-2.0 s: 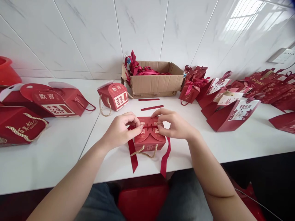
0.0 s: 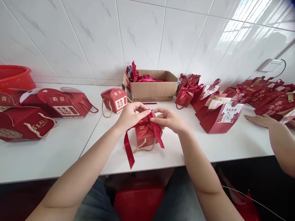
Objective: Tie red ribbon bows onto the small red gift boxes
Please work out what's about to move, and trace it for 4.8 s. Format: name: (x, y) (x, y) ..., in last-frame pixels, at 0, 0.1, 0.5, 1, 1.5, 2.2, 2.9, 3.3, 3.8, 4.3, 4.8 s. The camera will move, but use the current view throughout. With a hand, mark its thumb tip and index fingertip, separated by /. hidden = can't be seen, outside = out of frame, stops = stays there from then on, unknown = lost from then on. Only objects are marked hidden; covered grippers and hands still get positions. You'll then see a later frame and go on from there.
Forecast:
red satin ribbon: (150, 120) (150, 119) (149, 120) (150, 124) (151, 123) (152, 122) (151, 121) (150, 118) (147, 122) (146, 120) (144, 122)
left hand: (153, 111)/(148, 113) (151, 109)/(147, 113) (149, 110)/(147, 112) (146, 126)/(141, 126) (147, 126)/(142, 127) (145, 123)/(145, 124) (153, 108)/(152, 107) (148, 117)/(146, 119) (145, 122)/(145, 117) (145, 121)/(142, 113) (144, 119)/(143, 109)
right hand: (150, 119)/(150, 117) (149, 121)/(151, 118) (147, 121)/(147, 119) (149, 126)/(149, 125) (150, 123)/(149, 126) (152, 121)/(150, 126) (148, 120)/(150, 129) (147, 119)/(150, 116) (146, 120)/(147, 121) (145, 124)/(145, 122) (145, 121)/(145, 128)

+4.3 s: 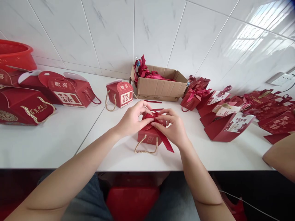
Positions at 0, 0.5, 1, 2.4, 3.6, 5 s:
red satin ribbon: (153, 119) (152, 120) (153, 118) (153, 124) (149, 126) (149, 124)
left hand: (153, 119)/(150, 111) (152, 117)/(153, 107) (152, 121)/(151, 120) (149, 119)/(151, 121) (149, 119)/(150, 120) (146, 115)/(146, 116)
right hand: (152, 123)/(152, 121) (154, 120)/(152, 127) (153, 118)/(150, 122) (156, 120)/(153, 119) (158, 127)/(148, 130) (162, 125)/(151, 124)

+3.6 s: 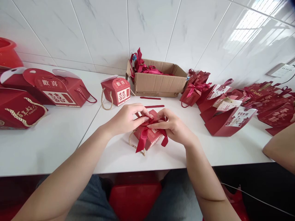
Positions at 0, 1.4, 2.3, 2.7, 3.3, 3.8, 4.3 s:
red satin ribbon: (148, 125) (149, 122) (149, 120) (148, 120) (146, 119) (147, 123) (147, 122)
left hand: (148, 118)/(150, 118) (145, 113)/(145, 114) (143, 112)/(145, 112) (144, 111)/(145, 112) (146, 111)/(147, 112) stops
right hand: (158, 125)/(147, 129) (162, 123)/(151, 122) (160, 122)/(152, 118) (160, 123)/(150, 119) (162, 127)/(147, 116) (159, 128)/(145, 125) (161, 126)/(148, 120)

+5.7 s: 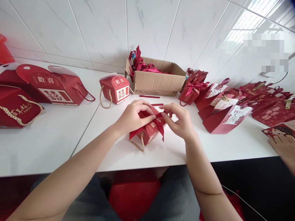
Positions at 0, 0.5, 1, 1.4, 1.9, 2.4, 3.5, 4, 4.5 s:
small red gift box with gold rope handle: (148, 128) (151, 127) (152, 128) (156, 130) (182, 138) hidden (262, 136) stops
red satin ribbon: (157, 118) (158, 119) (158, 119) (157, 122) (187, 130) hidden (272, 127) stops
small red gift box with gold rope handle: (115, 89) (115, 89) (115, 89) (115, 89) (115, 89) (115, 89) (128, 98) (147, 117) (147, 117)
left hand: (156, 117)/(154, 117) (155, 118)/(152, 119) (156, 119)/(153, 120) (151, 109)/(153, 108) (139, 101)/(144, 109) (143, 108)/(144, 110) (131, 107)/(118, 92) (78, 121)/(27, 88) (50, 103)/(50, 96)
right hand: (164, 114)/(159, 111) (166, 116)/(169, 117) (165, 115)/(171, 118) (169, 129)/(160, 104) (188, 147)/(196, 125) unknown

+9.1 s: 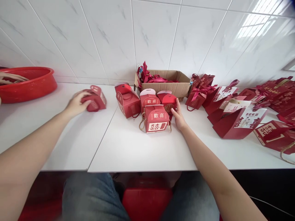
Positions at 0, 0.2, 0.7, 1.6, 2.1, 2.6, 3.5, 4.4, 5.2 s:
red gift box with red cord handle: (94, 100) (115, 100) (113, 97) stops
red satin ribbon: hidden hidden hidden (143, 76) (167, 81) (203, 89) (171, 97) (152, 126) (161, 112)
left hand: (92, 101)/(92, 95) (114, 99)/(116, 93) (120, 98)/(108, 84) (146, 133)/(144, 114) (147, 131)/(144, 114) (148, 129)/(146, 113) (155, 120)/(148, 110) (150, 120)/(147, 127) (147, 114)/(148, 111)
right hand: (172, 109)/(178, 97) (172, 109)/(178, 97) (168, 111)/(176, 98) (138, 83)/(140, 86) unknown

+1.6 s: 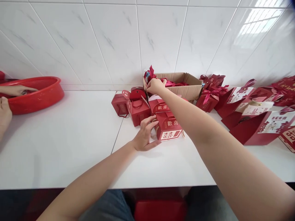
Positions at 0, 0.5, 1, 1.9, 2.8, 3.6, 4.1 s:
small red gift box with gold rope handle: (168, 127) (169, 126) (170, 125) (170, 127) (172, 125) (168, 130) (170, 133)
red satin ribbon: (151, 80) (178, 84) (222, 91) (191, 103) (171, 136) (178, 119) (173, 121)
left hand: (161, 142)/(159, 122) (162, 140)/(158, 121) (162, 137)/(160, 120) (170, 127)/(162, 116) (168, 129)/(165, 137) (161, 122)/(163, 118) (161, 124)/(166, 121)

